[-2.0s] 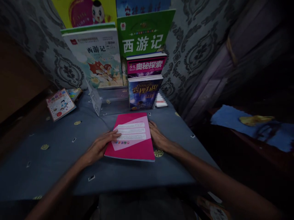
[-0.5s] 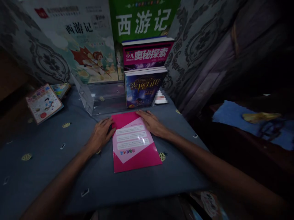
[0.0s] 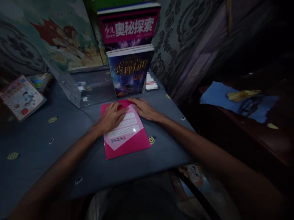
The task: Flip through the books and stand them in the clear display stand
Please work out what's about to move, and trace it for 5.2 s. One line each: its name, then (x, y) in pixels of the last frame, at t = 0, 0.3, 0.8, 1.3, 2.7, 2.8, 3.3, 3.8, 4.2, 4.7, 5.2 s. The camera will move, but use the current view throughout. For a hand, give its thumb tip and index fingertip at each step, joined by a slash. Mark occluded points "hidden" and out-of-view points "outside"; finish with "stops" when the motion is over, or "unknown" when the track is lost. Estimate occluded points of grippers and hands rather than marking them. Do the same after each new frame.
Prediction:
pink picture puzzle book: (124, 128) (123, 127) (123, 127) (123, 127) (122, 127) (122, 128) (125, 134) (131, 164) (130, 169) (122, 113) (109, 103)
left hand: (125, 114)/(129, 109) (136, 129)/(143, 125) (140, 148)/(151, 145) (106, 119)/(108, 110) (108, 126)/(112, 117) (108, 129)/(113, 121) (109, 141)/(117, 132) (109, 192)/(121, 159) (101, 179)/(115, 161) (96, 118)/(109, 117) (94, 109)/(102, 105)
right hand: (132, 106)/(125, 99) (132, 105)/(125, 100) (131, 106)/(125, 100) (123, 115)/(118, 111) (145, 148)/(136, 138) (140, 141)/(132, 131) (134, 133)/(127, 123) (158, 173)/(140, 158) (155, 169)/(140, 158) (151, 102)/(145, 117) (129, 88)/(120, 97)

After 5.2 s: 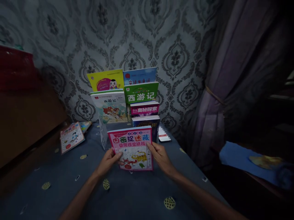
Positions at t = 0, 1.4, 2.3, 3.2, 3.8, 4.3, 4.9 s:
pink picture puzzle book: (133, 150) (38, 69) (83, 76) (106, 88) stops
left hand: (124, 152)/(125, 149) (46, 85)/(39, 83) (79, 81)/(80, 84) (97, 95)/(101, 100) (103, 97)/(104, 96) (101, 98)/(102, 100) (97, 93)/(102, 93)
right hand: (146, 143)/(140, 146) (112, 99)/(114, 98) (114, 98)/(117, 97) (116, 92)/(120, 100) (120, 97)/(121, 95) (117, 99)/(120, 101) (120, 99)/(121, 96)

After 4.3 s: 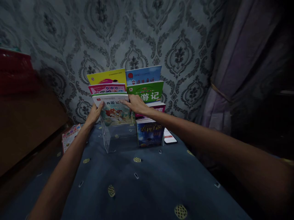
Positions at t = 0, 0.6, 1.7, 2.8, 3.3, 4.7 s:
left hand: (103, 100)/(103, 102) (99, 95)/(103, 95) (95, 92)/(98, 89) (105, 107)/(103, 101) (105, 107)/(103, 103) (84, 145)/(77, 141)
right hand: (120, 101)/(123, 102) (123, 100)/(124, 97) (124, 96)/(120, 87) (125, 95)/(121, 89) (124, 93)/(121, 88) (132, 161)/(123, 160)

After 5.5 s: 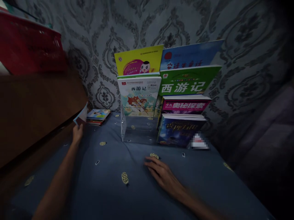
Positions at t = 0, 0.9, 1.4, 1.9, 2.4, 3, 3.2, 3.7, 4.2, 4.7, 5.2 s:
orange-bordered white puzzle book: (81, 116) (88, 127) (99, 143) (119, 158) (152, 183) (148, 176) (147, 181) stops
left hand: (83, 123)/(83, 122) (84, 138)/(85, 135) (92, 159)/(100, 150) unknown
right hand: (149, 168)/(143, 165) (150, 167)/(143, 165) (149, 167)/(142, 165) (148, 172)/(143, 164) (151, 175)/(143, 167) (151, 176)/(146, 172) (152, 177)/(147, 173) (151, 177)/(146, 172) (150, 176)/(143, 170) (151, 177)/(143, 168) (151, 176)/(144, 167)

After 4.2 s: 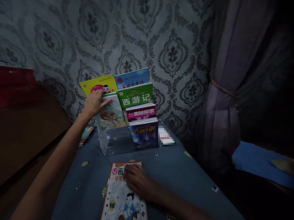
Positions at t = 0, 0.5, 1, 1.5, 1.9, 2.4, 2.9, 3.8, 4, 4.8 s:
orange-bordered white puzzle book: (125, 194) (125, 194) (125, 194) (125, 194) (125, 194) (124, 207) (127, 206) (131, 195) (129, 195) (125, 195)
left hand: (110, 99)/(106, 93) (91, 108)/(86, 100) (115, 159)/(121, 151) (85, 101)/(91, 104) (87, 101)/(93, 104) (117, 165)/(119, 163) (122, 174)/(125, 164) (120, 169)/(120, 161) stops
right hand: (127, 182)/(122, 178) (128, 182)/(121, 176) (129, 182)/(122, 175) (129, 182)/(123, 175) (127, 182)/(122, 176) (127, 179)/(124, 170) (136, 178)/(132, 165) (135, 169)/(131, 161) (133, 176)/(130, 165) outside/(138, 215)

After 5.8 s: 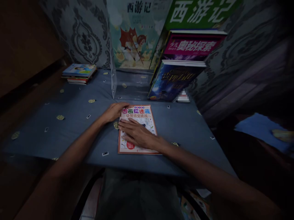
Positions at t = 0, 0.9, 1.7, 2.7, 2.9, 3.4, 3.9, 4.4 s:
left hand: (124, 108)/(130, 105) (134, 115)/(136, 109) (148, 112)/(152, 107) (149, 113)/(152, 107) (149, 113)/(151, 107) (148, 113)/(151, 106) (143, 107)/(148, 104) (129, 107)/(132, 105)
right hand: (122, 137)/(116, 128) (125, 162)/(117, 153) (126, 164)/(118, 152) (137, 133)/(131, 130) (138, 150)/(130, 144) (169, 119)/(162, 119) (146, 115)/(140, 110) (146, 114)/(142, 107)

